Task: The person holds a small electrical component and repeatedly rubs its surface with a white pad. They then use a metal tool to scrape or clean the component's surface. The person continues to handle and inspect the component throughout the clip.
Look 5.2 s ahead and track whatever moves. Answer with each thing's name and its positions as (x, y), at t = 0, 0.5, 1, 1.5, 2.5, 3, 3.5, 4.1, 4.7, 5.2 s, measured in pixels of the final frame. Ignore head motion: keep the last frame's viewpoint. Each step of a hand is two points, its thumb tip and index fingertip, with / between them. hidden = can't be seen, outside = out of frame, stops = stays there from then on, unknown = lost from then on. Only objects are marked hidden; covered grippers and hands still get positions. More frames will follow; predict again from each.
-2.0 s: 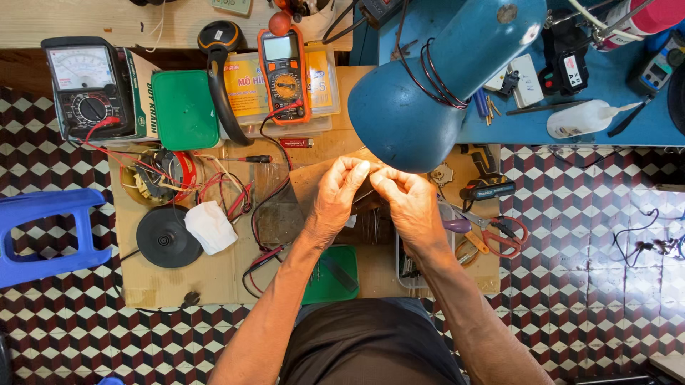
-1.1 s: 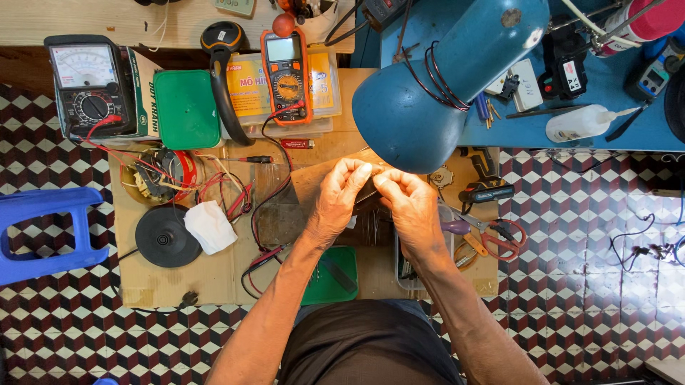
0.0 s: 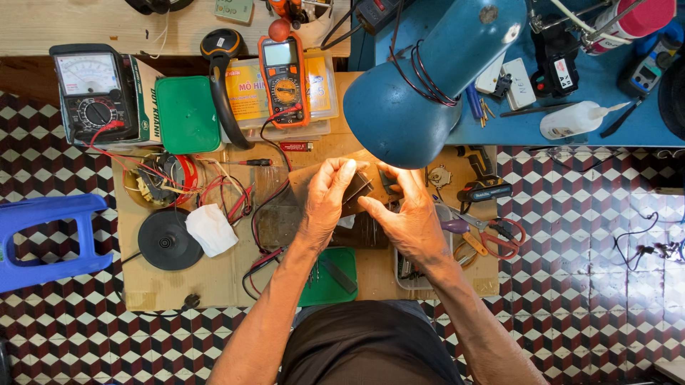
left hand: (349, 166)/(358, 167) (351, 167)/(360, 169) (341, 165)/(352, 160) (336, 164)/(349, 161) (344, 164)/(358, 160) (348, 163)/(361, 160) (350, 164)/(363, 168) (348, 162)/(361, 166) (352, 160)/(356, 160) (348, 153)/(352, 154)
right hand: (363, 202)/(380, 165) (359, 204)/(371, 164) (355, 201)/(365, 163) (353, 201)/(363, 163) (360, 199)/(368, 167) (361, 199)/(369, 165) (360, 203)/(371, 172) (360, 206)/(368, 171) (360, 209)/(369, 175) (361, 203)/(370, 181)

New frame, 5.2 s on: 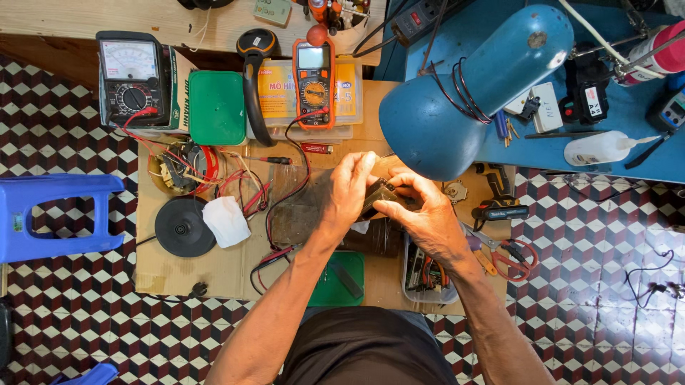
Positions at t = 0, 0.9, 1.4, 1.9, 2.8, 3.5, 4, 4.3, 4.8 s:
left hand: (371, 157)/(374, 159) (377, 180)/(388, 172) (386, 185)/(393, 173) (386, 186)/(393, 175) (393, 192)/(391, 178) (396, 194)/(391, 171) stops
right hand: (381, 207)/(390, 186) (382, 193)/(388, 175) (410, 169)/(409, 159) (406, 168)/(407, 160) (403, 172)/(402, 163) (407, 184)/(402, 174) (409, 189)/(397, 181) stops

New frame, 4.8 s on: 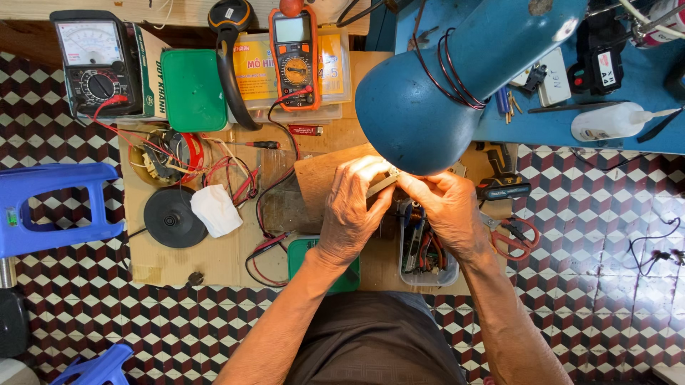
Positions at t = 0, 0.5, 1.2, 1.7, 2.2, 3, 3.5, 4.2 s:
small dark metal electrical component: (381, 185) (381, 187) (381, 188) (380, 188) (381, 187) (379, 185) (378, 185) (366, 184)
right hand: (406, 179)/(398, 170) (404, 184)/(398, 178) (403, 184)/(395, 176) (403, 184)/(396, 173) (403, 182)/(397, 174) (414, 172)/(406, 163) (409, 173)/(405, 162) (426, 159)/(410, 161)

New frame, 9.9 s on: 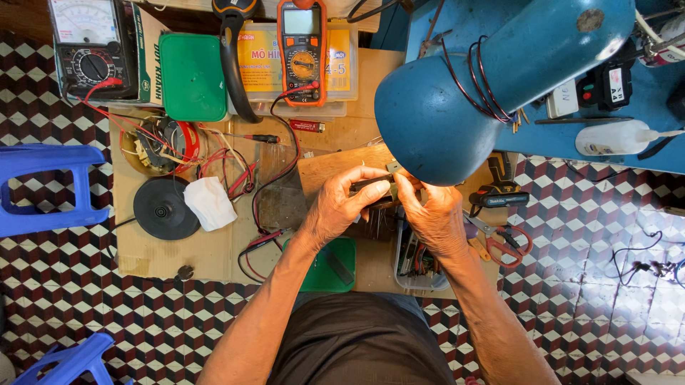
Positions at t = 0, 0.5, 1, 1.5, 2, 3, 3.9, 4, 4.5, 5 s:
left hand: (384, 187)/(389, 179) (386, 188)/(389, 176) (393, 194)/(394, 173) stops
right hand: (400, 180)/(403, 172) (398, 182)/(399, 171) (408, 177)/(404, 170) (404, 179)/(401, 182) (402, 179)/(402, 179) (410, 166)/(406, 165) (409, 172)/(406, 175) (406, 176)/(407, 176) (405, 174)/(406, 177) (409, 170)/(403, 175)

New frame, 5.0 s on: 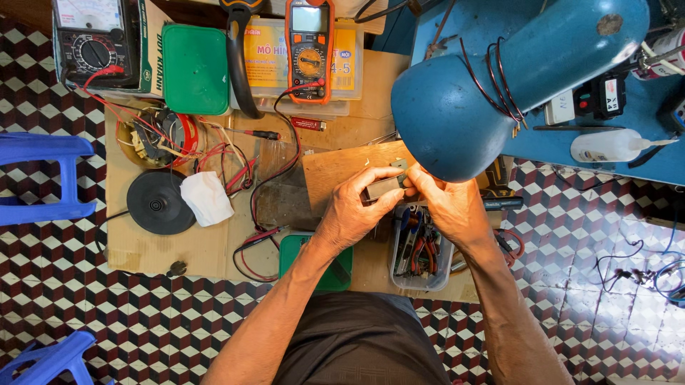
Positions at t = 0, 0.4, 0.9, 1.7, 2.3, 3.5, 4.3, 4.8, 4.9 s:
right hand: (415, 170)/(408, 174) (408, 178)/(405, 178) (408, 174)/(406, 179) (416, 170)/(414, 166) (407, 172)/(410, 164) (412, 171)/(413, 163) (418, 170)/(419, 157) stops

